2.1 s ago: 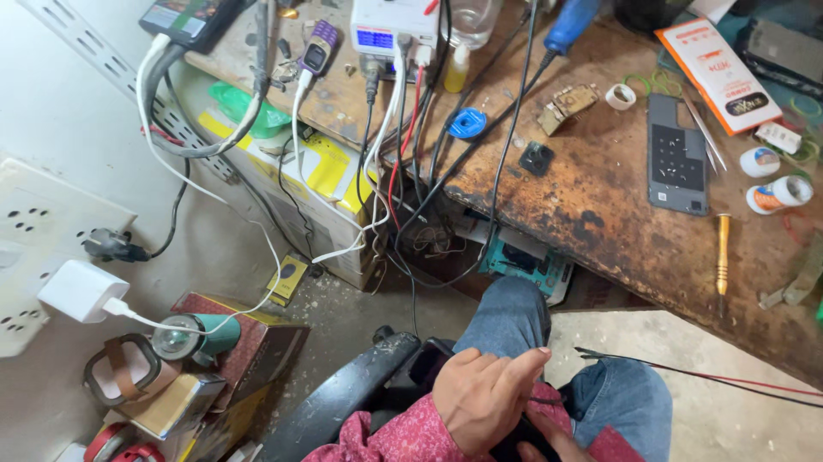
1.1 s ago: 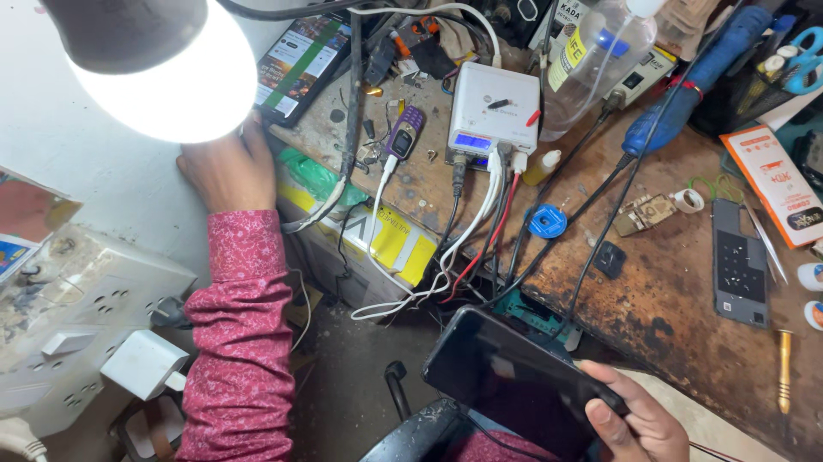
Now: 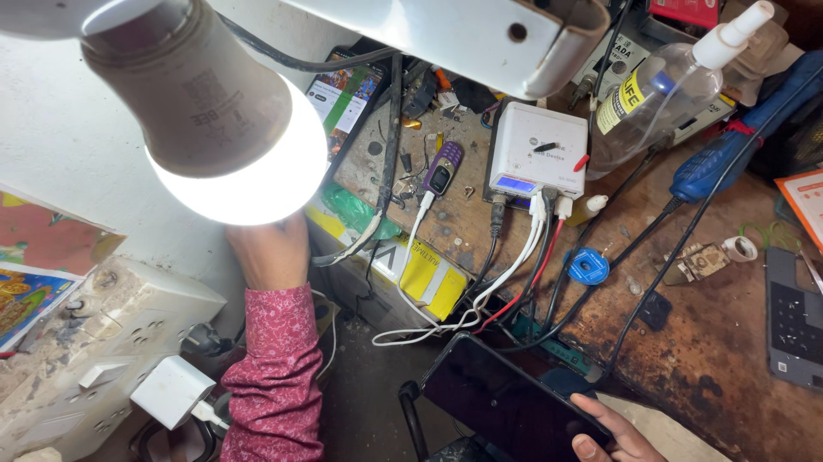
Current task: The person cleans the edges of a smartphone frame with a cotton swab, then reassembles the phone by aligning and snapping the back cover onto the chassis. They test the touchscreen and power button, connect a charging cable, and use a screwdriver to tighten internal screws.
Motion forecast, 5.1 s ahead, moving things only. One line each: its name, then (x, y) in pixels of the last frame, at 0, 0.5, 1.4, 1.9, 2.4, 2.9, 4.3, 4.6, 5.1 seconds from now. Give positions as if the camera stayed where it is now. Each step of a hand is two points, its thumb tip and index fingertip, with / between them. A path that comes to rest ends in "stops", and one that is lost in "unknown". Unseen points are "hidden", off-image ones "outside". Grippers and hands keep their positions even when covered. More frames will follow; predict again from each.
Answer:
black smartphone with open back: (512, 402) (555, 418) outside outside outside outside outside outside outside
white charging cable: (333, 336) (328, 345) (396, 430) (421, 445) (432, 441) (437, 430) (416, 387) (420, 391) (411, 387)
left hand: (292, 190)/(272, 165) (293, 152)/(276, 131) outside outside outside outside outside outside outside

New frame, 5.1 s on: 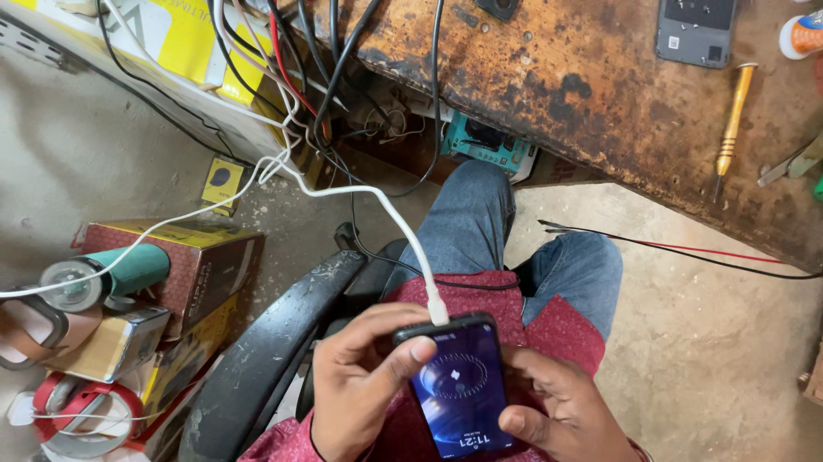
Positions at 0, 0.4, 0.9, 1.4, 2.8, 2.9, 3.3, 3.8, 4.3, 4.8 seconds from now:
black smartphone with open back: (460, 388) (459, 351) (497, 331) (558, 346) (529, 151) (528, 157) (514, 147) (510, 141) (504, 145) (503, 147)
white charging cable: (251, 184) (243, 186) (230, 206) (230, 276) (309, 236) (324, 217) (291, 201) (242, 241) (238, 226) (238, 232)
left hand: (428, 351)/(427, 322) (384, 289)/(392, 270) (407, 282)/(412, 272) (422, 318)/(411, 310) (481, 95)/(571, 87) (477, 100)/(563, 93) (466, 88)/(552, 88) (463, 75)/(559, 76) (461, 85)/(547, 99) (459, 89)/(547, 99)
right hand: (516, 417)/(489, 347) (533, 341)/(541, 309) (545, 359)/(560, 335) (596, 398)/(604, 371) (737, 41)/(774, 1) (720, 26)/outside (674, 35)/outside outside (550, 104)/(589, 44) (552, 136)/(577, 44)

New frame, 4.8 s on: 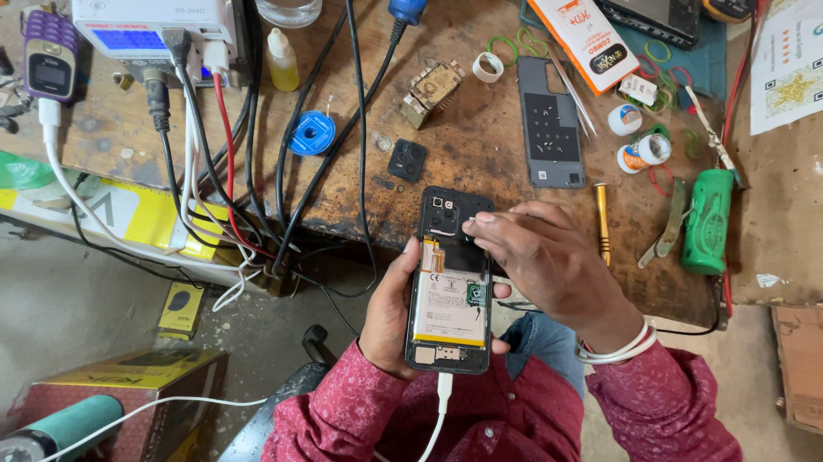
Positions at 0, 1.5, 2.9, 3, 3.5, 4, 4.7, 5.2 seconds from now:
white charging cable: (234, 403) (253, 401) (247, 398) (245, 400) (244, 403) (248, 406) outside (217, 450)
gold precision screwdriver: (603, 225) (603, 225) (531, 225) (521, 226) (531, 217) (513, 205) (513, 202) (534, 200)
right hand: (485, 269)/(484, 220) (505, 265)/(482, 233) (514, 240)/(593, 208) (519, 235)/(585, 209) (496, 230)/(562, 189) (492, 237)/(564, 186) (488, 242)/(563, 183) (514, 230)/(589, 176)

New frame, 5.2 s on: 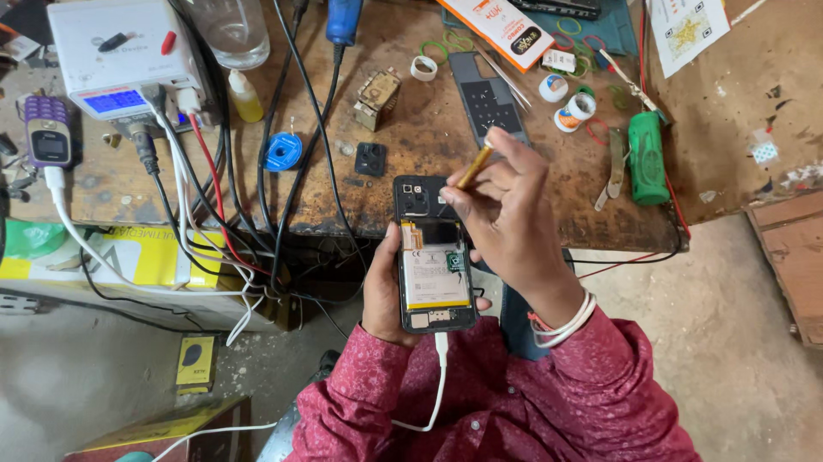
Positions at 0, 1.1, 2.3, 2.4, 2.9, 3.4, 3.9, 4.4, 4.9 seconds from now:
black smartphone with open back: (433, 254) (426, 263) (428, 274) stops
white charging cable: (244, 429) (263, 372) (265, 350) (264, 351) (262, 358) stops
gold precision screwdriver: (473, 168) (514, 125) (468, 210) (471, 213) (483, 223) (487, 220) (484, 216) (472, 227) (476, 237)
left hand: (388, 226)/(448, 214) (381, 231)/(445, 215) (387, 247)/(451, 239) (387, 246)/(451, 238) (385, 244)/(448, 235) stops
right hand: (460, 193)/(501, 133) (518, 135)/(547, 54) (457, 206)/(475, 134) (456, 208)/(476, 136) (463, 214)/(484, 144) (468, 208)/(497, 138) (466, 209)/(502, 132) (468, 206)/(470, 167) (476, 217)/(441, 189)

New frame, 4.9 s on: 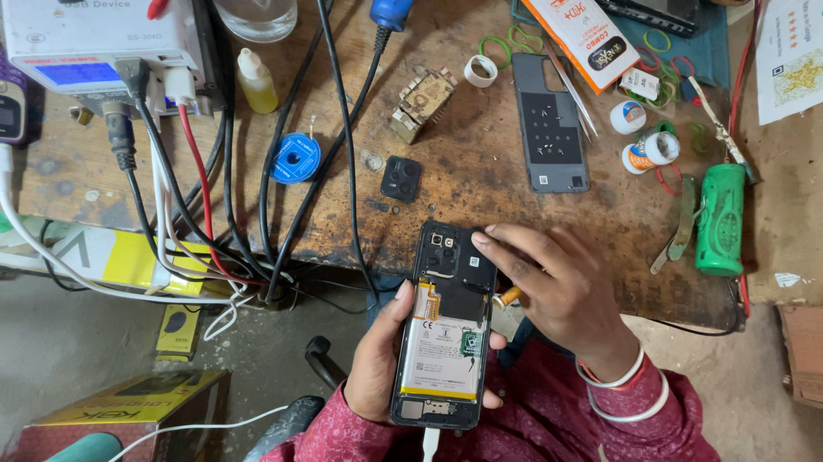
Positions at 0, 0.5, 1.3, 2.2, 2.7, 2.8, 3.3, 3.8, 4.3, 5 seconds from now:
black smartphone with open back: (445, 325) (444, 325) (443, 327) (439, 336) (439, 329) (438, 317) (438, 287) (445, 311) (443, 324) (440, 326)
white charging cable: (234, 424) (235, 423) (235, 425) (237, 423) hidden hidden hidden hidden hidden (425, 422)
gold precision screwdriver: (509, 296) (520, 301) (543, 296) (546, 235) (528, 228) (510, 228) (539, 228) (554, 224) (532, 221) (644, 158)
left hand: (401, 283)/(475, 281) (400, 285)/(472, 281) (399, 285)/(475, 285) (398, 293)/(471, 291) (396, 286)/(467, 286) (394, 284)/(461, 280) (391, 270)/(451, 256) (398, 283)/(460, 276) (403, 282)/(466, 280) (396, 283)/(464, 281)
right hand: (513, 267)/(479, 235) (522, 273)/(484, 239) (532, 258)/(536, 224) (527, 247)/(599, 208) (499, 251)/(575, 206) (496, 252)/(557, 196) (506, 248)/(575, 190) (513, 245)/(583, 188) (500, 245)/(575, 188) (610, 179)/(684, 97)

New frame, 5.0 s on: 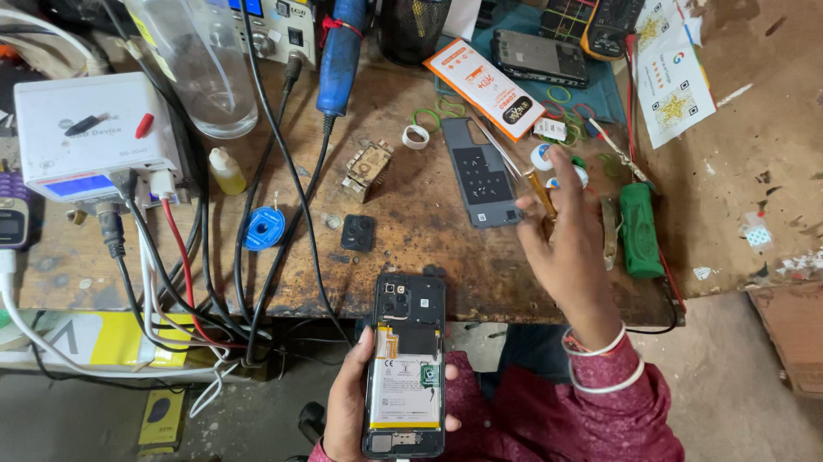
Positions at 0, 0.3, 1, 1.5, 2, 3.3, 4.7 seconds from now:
white charging cable: (403, 459) outside outside outside outside outside outside
gold precision screwdriver: (541, 195) (507, 213) (415, 263) (414, 268) (444, 245) (423, 252) (411, 248)
right hand: (523, 215)/(554, 148) (506, 221)/(520, 164) (400, 279)/(430, 197) (400, 282)/(424, 204) (434, 254)/(461, 218) (408, 261)/(424, 230) (387, 261)/(396, 197)

